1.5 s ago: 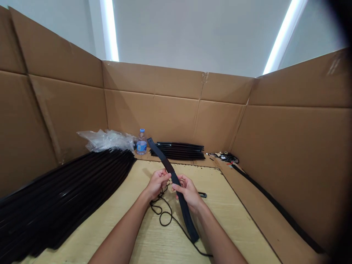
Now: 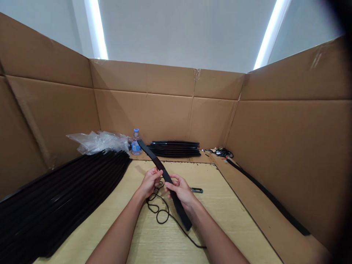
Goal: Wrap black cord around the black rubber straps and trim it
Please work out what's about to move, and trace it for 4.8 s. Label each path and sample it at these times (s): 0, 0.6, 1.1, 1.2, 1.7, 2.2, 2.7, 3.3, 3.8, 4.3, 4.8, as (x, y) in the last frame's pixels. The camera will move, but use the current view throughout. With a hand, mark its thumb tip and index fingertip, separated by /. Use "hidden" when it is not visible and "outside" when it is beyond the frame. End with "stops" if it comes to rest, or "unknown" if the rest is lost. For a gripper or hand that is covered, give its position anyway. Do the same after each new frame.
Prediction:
right hand: (165, 183)/(167, 178) (165, 188)/(166, 181) (165, 185)/(167, 177) (163, 189)/(166, 179) (167, 177)/(166, 172) (163, 190)/(167, 181) (165, 183)/(166, 177) (167, 179)/(167, 176) (164, 183)/(167, 180) (164, 185)/(167, 178) (164, 189)/(165, 180)

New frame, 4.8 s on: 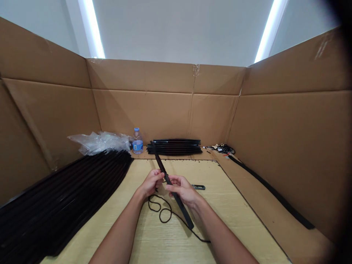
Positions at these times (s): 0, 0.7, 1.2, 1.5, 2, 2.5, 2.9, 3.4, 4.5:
black rubber strap: (168, 180) (170, 177) (174, 175) (177, 180) (174, 184) (176, 186) (174, 182) stops
left hand: (165, 174)/(160, 178) (167, 171)/(160, 177) (172, 170)/(168, 177) (175, 178)/(172, 187) (176, 183)/(175, 190) (175, 183)/(173, 195) stops
right hand: (166, 187)/(166, 177) (168, 181)/(171, 174) (170, 183)/(171, 174) (179, 182)/(178, 180) (180, 193)/(177, 184) (180, 188)/(178, 191) (179, 188)/(176, 186) (181, 185)/(179, 188) (177, 191)/(175, 187)

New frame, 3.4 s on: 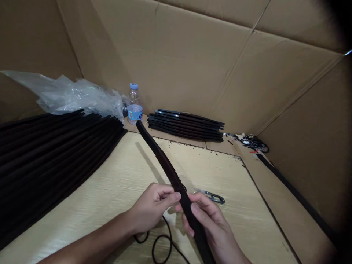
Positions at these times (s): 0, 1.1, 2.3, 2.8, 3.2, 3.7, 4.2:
black cord: (163, 236) (165, 238) (166, 238) (164, 238) (162, 237) (158, 236) (156, 239)
left hand: (182, 196)/(178, 212) (182, 196)/(176, 212) (183, 195)/(177, 215) (184, 198)/(178, 218) (185, 203)/(179, 214) (181, 194)/(175, 211) (185, 200)/(179, 218)
right hand: (193, 206)/(185, 201) (185, 221)/(179, 196) (193, 207)/(189, 207) (188, 211)/(188, 209) (180, 227)/(180, 209) (190, 210)/(184, 197) (191, 202)/(189, 214)

